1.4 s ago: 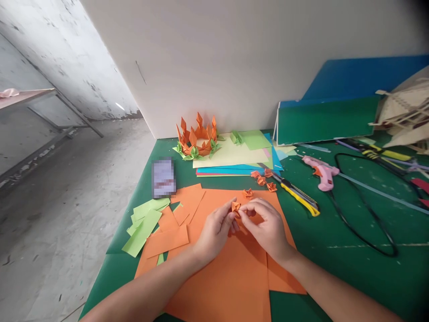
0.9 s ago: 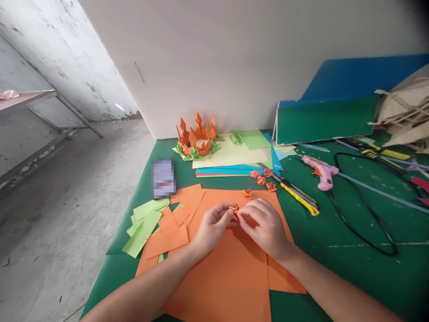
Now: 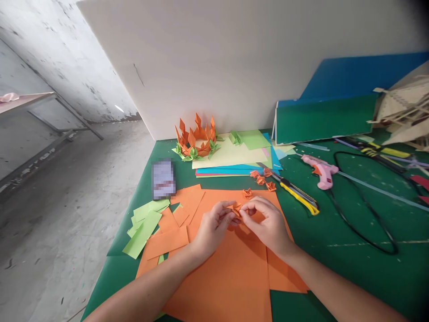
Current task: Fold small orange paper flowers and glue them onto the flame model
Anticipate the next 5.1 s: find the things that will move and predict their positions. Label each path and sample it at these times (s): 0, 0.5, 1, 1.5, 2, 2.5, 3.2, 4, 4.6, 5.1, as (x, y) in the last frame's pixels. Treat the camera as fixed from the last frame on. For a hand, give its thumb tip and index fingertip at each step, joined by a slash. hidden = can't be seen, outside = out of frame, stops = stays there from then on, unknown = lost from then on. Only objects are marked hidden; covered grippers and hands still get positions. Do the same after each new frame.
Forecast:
small orange paper flower: (236, 211) (237, 211) (237, 211) (235, 216) (237, 218) (247, 200) (245, 202) (242, 204) (250, 201) (257, 230)
left hand: (234, 214)/(235, 206) (237, 216)/(234, 206) (237, 211)/(236, 205) (235, 209)/(242, 212) (240, 206)/(238, 225) (249, 191)/(252, 208) (240, 193)/(239, 212) (236, 186)/(252, 207) (241, 189)/(250, 195) (204, 175)/(206, 172)
right hand: (244, 209)/(245, 215) (243, 211)/(245, 218) (243, 212)/(243, 218) (241, 215)/(242, 223) (244, 214)/(247, 226) (253, 198)/(253, 204) (247, 203)/(246, 209) (247, 206)/(248, 195) (253, 204)/(254, 194) (267, 165)/(259, 157)

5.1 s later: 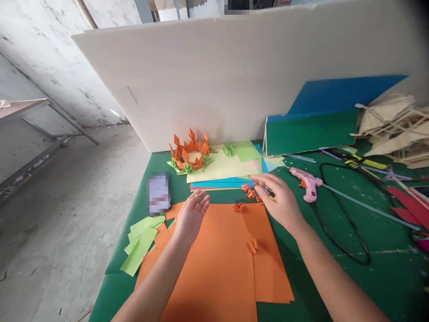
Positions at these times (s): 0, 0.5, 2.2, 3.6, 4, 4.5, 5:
orange paper flame crown with green leaves: (190, 155) (190, 155) (211, 187) (217, 188) stops
pink hot glue gun: (308, 182) (308, 182) (299, 173) (253, 178) (250, 176) (248, 173) (248, 171)
left hand: (198, 195)/(200, 191) (195, 200)/(196, 194) (216, 204)/(215, 201) (216, 196)/(214, 190) (214, 194)/(213, 185) (212, 193)/(212, 184) (212, 191)/(215, 191)
right hand: (255, 188)/(248, 179) (204, 165)/(195, 149) (296, 190)/(296, 185) (259, 187)/(267, 195) (260, 185)/(265, 192) (259, 183)/(264, 189) (261, 183)/(264, 184)

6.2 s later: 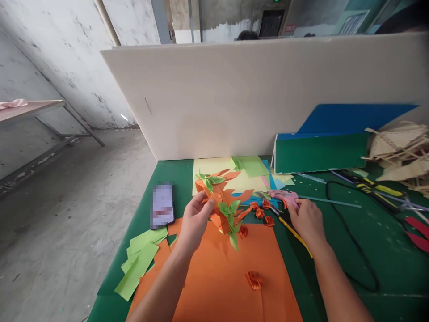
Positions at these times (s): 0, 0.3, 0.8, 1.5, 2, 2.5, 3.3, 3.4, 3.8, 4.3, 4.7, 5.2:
orange paper flame crown with green leaves: (221, 202) (223, 203) (224, 207) (224, 209) (224, 209) (224, 209) (226, 215) stops
small orange paper flower: (266, 205) (266, 205) (265, 201) (235, 208) (232, 209) (231, 210) hidden hidden hidden hidden hidden hidden
left hand: (216, 198)/(218, 189) (220, 200)/(221, 192) (224, 203)/(225, 191) (234, 210)/(231, 197) (237, 211)/(233, 202) (234, 211)/(231, 204) (234, 210)/(231, 210) (234, 211)/(231, 211) (233, 210)/(232, 210) (233, 211)/(229, 214) (234, 211)/(226, 218) (232, 209)/(228, 213)
right hand: (289, 202)/(293, 202) (273, 202)/(270, 203) (269, 199)/(267, 200) (242, 203)/(242, 209) (238, 206)/(241, 213) stops

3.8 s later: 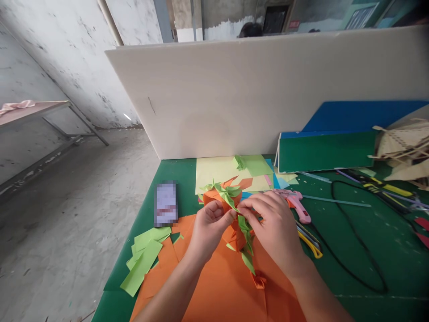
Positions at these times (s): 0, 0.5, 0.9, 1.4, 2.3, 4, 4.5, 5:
pink hot glue gun: (295, 202) (295, 202) (295, 202) (295, 202) (295, 202) hidden (327, 177) (276, 187)
small orange paper flower: hidden hidden hidden hidden (227, 196) (207, 185) (209, 185) (212, 187)
left hand: (237, 208)/(236, 208) (237, 209)/(232, 212) (238, 210)/(230, 216) (236, 207)/(232, 211) (223, 198)/(225, 194) (228, 205)/(216, 182) (228, 205)/(211, 185) (237, 211)/(217, 185)
right hand: (240, 206)/(242, 212) (240, 205)/(243, 211) (241, 205)/(242, 212) (241, 205)/(242, 211) (252, 206)/(241, 192) unknown

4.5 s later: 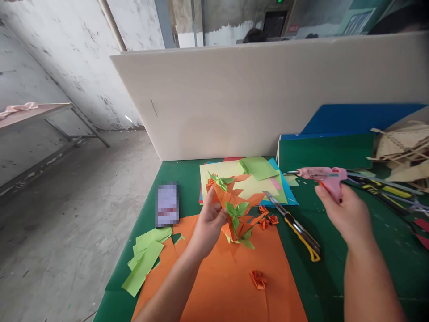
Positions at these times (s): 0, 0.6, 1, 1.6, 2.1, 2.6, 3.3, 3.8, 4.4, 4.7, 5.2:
pink hot glue gun: (326, 178) (275, 187) (273, 188) (275, 187) (278, 188) (318, 198) (322, 219) stops
small orange paper flower: (273, 220) (273, 220) (273, 220) (273, 220) (273, 220) (273, 220) (273, 220) (272, 220) (292, 197) (252, 207) (243, 211)
left hand: (229, 205)/(212, 186) (239, 211)/(218, 186) (239, 212)/(220, 185) (239, 211)/(220, 186) (237, 210)/(216, 185) (230, 206)/(213, 182) (231, 209)/(215, 186) (233, 210)/(217, 186) (239, 212)/(235, 192) (246, 217)/(241, 194) (240, 210)/(239, 203)
right hand: (315, 189)/(321, 194) (276, 198)/(287, 202) (282, 198)/(282, 200) (281, 198)/(285, 201) (276, 200)/(288, 199) (322, 204)/(322, 212) (279, 219)/(274, 216) (279, 219)/(275, 220) (299, 202)/(297, 200) (260, 206)/(253, 207) (251, 209)/(243, 210)

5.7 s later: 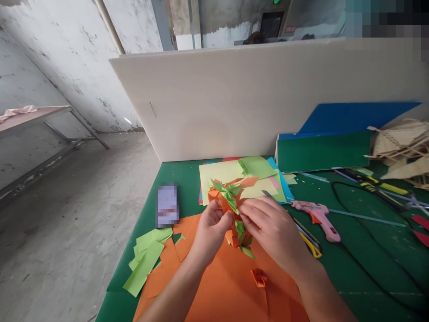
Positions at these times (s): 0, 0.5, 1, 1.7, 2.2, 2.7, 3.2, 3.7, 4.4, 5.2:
orange paper flame crown with green leaves: (233, 212) (232, 211) (232, 210) (232, 210) (230, 198) (220, 200) (233, 199) (227, 199) (237, 208) (237, 209)
pink hot glue gun: (318, 216) (318, 216) (318, 216) (318, 216) (318, 216) (318, 216) (319, 217) (331, 176) (268, 182) hidden
small orange paper flower: hidden hidden hidden hidden (222, 195) (207, 186) hidden hidden hidden hidden
left hand: (237, 209)/(233, 207) (236, 207)/(233, 206) (236, 207)/(232, 209) (236, 207)/(229, 213) (220, 197)/(225, 192) (234, 208)/(212, 182) (224, 202)/(224, 194) (216, 198)/(210, 195) (231, 207)/(225, 191) (233, 210)/(225, 191)
right hand: (246, 212)/(236, 213) (243, 215)/(235, 218) (243, 216)/(235, 218) (242, 216)/(235, 216) (289, 193)/(278, 185) (321, 206)/(327, 215) (316, 217)/(326, 230) (329, 193)/(329, 188) (272, 196)/(281, 189) (279, 194)/(289, 190)

